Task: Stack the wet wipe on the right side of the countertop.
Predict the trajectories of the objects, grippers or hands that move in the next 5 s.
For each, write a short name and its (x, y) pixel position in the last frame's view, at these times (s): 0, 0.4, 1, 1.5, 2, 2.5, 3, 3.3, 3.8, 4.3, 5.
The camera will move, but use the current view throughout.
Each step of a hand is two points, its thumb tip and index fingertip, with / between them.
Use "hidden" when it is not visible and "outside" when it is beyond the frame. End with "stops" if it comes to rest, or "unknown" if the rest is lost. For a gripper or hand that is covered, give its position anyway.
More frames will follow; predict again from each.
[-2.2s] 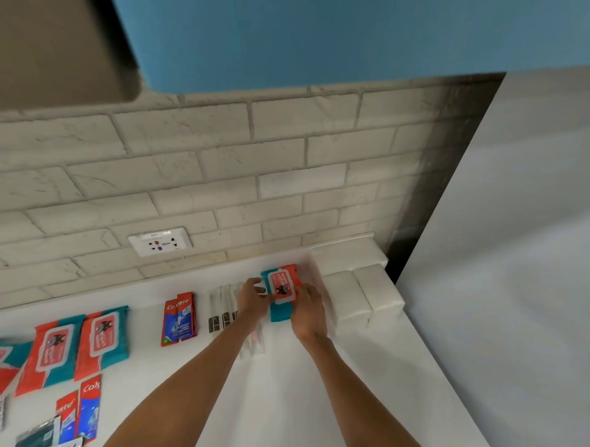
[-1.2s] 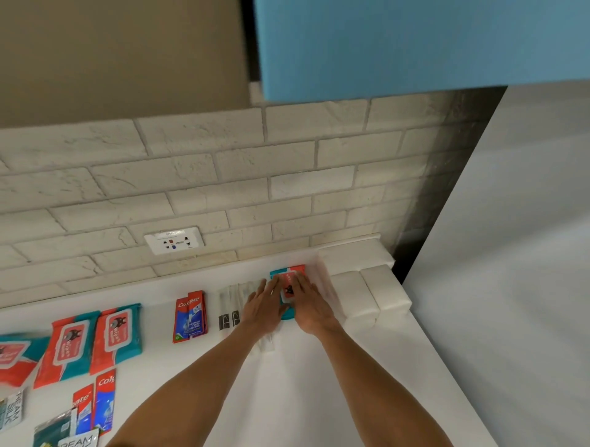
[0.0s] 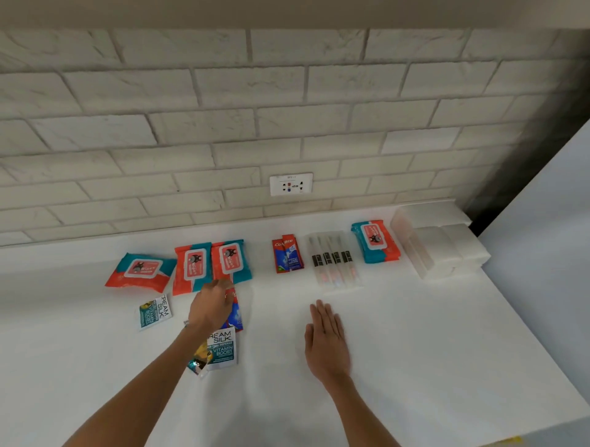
teal and orange wet wipe pack: (231, 261) (230, 257) (233, 266) (278, 261) (303, 294) (359, 281) (388, 256) (384, 237) (378, 235) stops
left hand: (229, 291)/(230, 286) (234, 278)/(248, 264) (243, 264)/(246, 262) (259, 241)/(259, 240) (278, 274)/(277, 274) (369, 302)/(346, 274) (399, 275)/(374, 252) (396, 257)/(373, 239) (389, 243)/(365, 231) (377, 251)/(368, 236) (376, 246)/(373, 232)
right hand: (311, 326)/(315, 305) (311, 326)/(315, 307) (311, 325)/(315, 305) (300, 322)/(298, 312) (306, 318)/(307, 306) (367, 301)/(366, 291) (407, 260)/(414, 257) (401, 242)/(407, 237) (397, 235)/(399, 231) (412, 228)/(403, 222) (403, 227)/(395, 220)

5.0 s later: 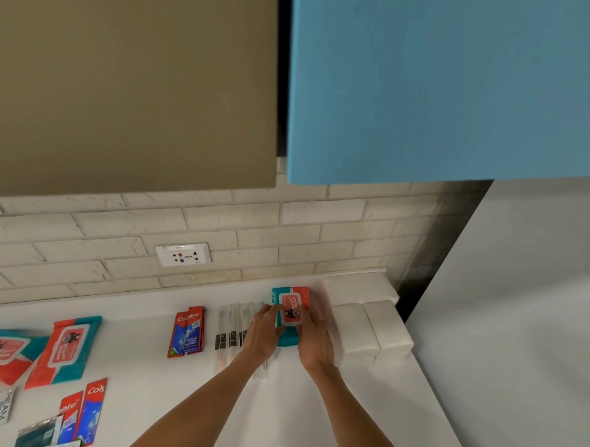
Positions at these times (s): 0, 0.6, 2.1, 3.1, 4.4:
left hand: (285, 326)/(285, 308) (285, 330)/(278, 307) (289, 316)/(283, 303) (290, 325)/(280, 304) (298, 331)/(287, 298)

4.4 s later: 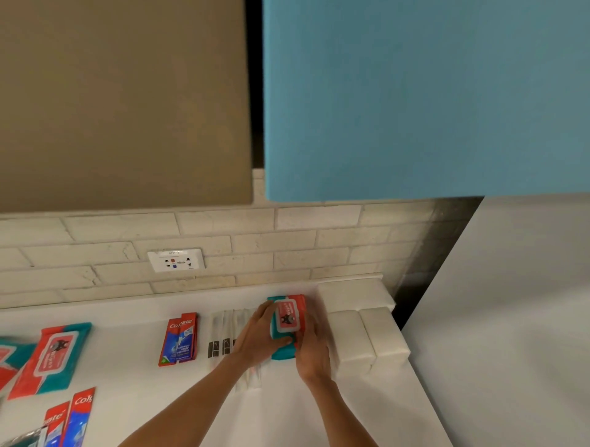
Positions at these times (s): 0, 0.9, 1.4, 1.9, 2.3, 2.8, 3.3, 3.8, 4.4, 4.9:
teal and orange wet wipe pack: (288, 319) (289, 325) (289, 324) (289, 320) (293, 311) (292, 306) (290, 313) (287, 319) (287, 320) (286, 314)
left hand: (292, 338)/(282, 305) (271, 352)/(263, 326) (279, 342)/(277, 352) (287, 332)/(282, 336) (291, 327)/(288, 330) (290, 322)/(290, 324) (281, 325)/(279, 333) (281, 338)/(269, 339) (280, 332)/(273, 332) (243, 343)/(228, 321)
right hand: (310, 313)/(304, 307) (297, 326)/(293, 325) (310, 343)/(316, 328) (295, 334)/(298, 328) (300, 320)/(298, 319) (303, 313)/(298, 317) (300, 314)/(302, 315) (315, 317)/(305, 312) (311, 317)/(304, 311) (276, 338)/(292, 314)

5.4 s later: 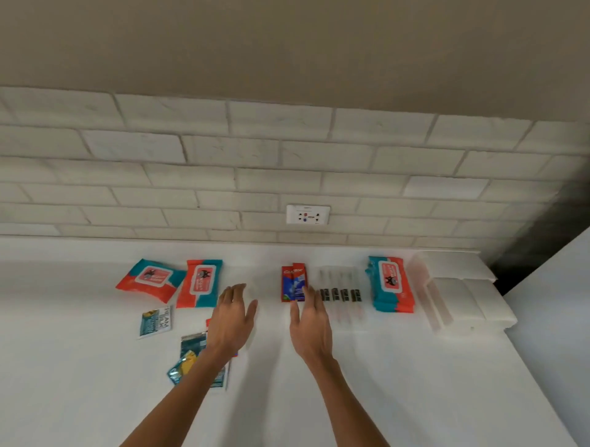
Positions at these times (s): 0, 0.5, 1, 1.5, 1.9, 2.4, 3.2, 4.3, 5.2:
teal and orange wet wipe pack: (151, 279) (151, 279) (158, 278) (154, 270) (149, 278) (252, 309) (385, 300) (388, 274) (390, 273)
left hand: (255, 300)/(243, 284) (157, 287)/(151, 280) (152, 281)/(128, 275) (135, 270)/(134, 268) (133, 282)/(131, 282) (230, 318)/(231, 315) (386, 293)/(382, 295) (382, 275)/(384, 278) (383, 270)/(371, 261)
right hand: (295, 302)/(310, 286) (209, 309)/(218, 298) (197, 315)/(204, 296) (196, 315)/(203, 299) (174, 294)/(170, 305) (256, 302)/(257, 302) (402, 290)/(406, 285) (401, 268)/(417, 254) (403, 269)/(411, 257)

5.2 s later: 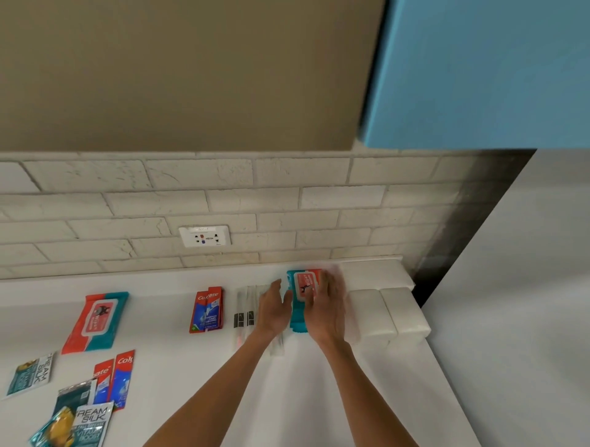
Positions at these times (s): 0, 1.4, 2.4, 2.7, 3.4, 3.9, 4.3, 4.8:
teal and orange wet wipe pack: (96, 322) (94, 319) (97, 324) (113, 356) (259, 373) (295, 351) (309, 322) (311, 286)
left hand: (289, 290)/(280, 279) (94, 323)/(68, 322) (89, 330)/(88, 328) (103, 361)/(105, 356) (258, 394)/(254, 367) (278, 322)/(270, 312) (293, 296)/(292, 297) (301, 285)/(301, 291)
right hand: (310, 286)/(323, 272) (149, 404)/(169, 375) (149, 396)/(170, 369) (156, 369)/(155, 370) (264, 348)/(281, 340) (297, 364)/(303, 348) (312, 327)/(314, 319) (316, 291)/(317, 289)

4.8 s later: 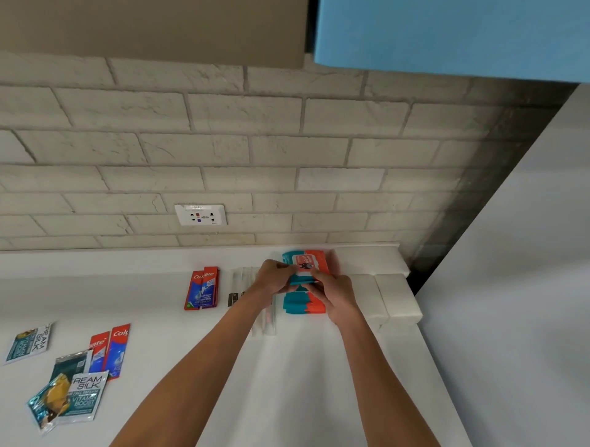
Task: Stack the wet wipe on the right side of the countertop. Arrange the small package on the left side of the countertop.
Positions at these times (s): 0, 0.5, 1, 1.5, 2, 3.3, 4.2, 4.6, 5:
left hand: (296, 267)/(296, 273) (297, 261)/(292, 264) (296, 263)/(291, 263) (295, 275)/(298, 277) (309, 292)/(300, 275) (134, 348)/(138, 338) (114, 326)/(118, 326) (108, 342)/(115, 324) (109, 342)/(111, 332)
right hand: (311, 272)/(312, 271) (311, 258)/(316, 256) (316, 265)/(319, 266) (319, 274)/(317, 263) (317, 274)/(326, 257) (175, 345)/(182, 330) (79, 401)/(109, 370) (81, 402)/(109, 369) (116, 375)/(126, 362)

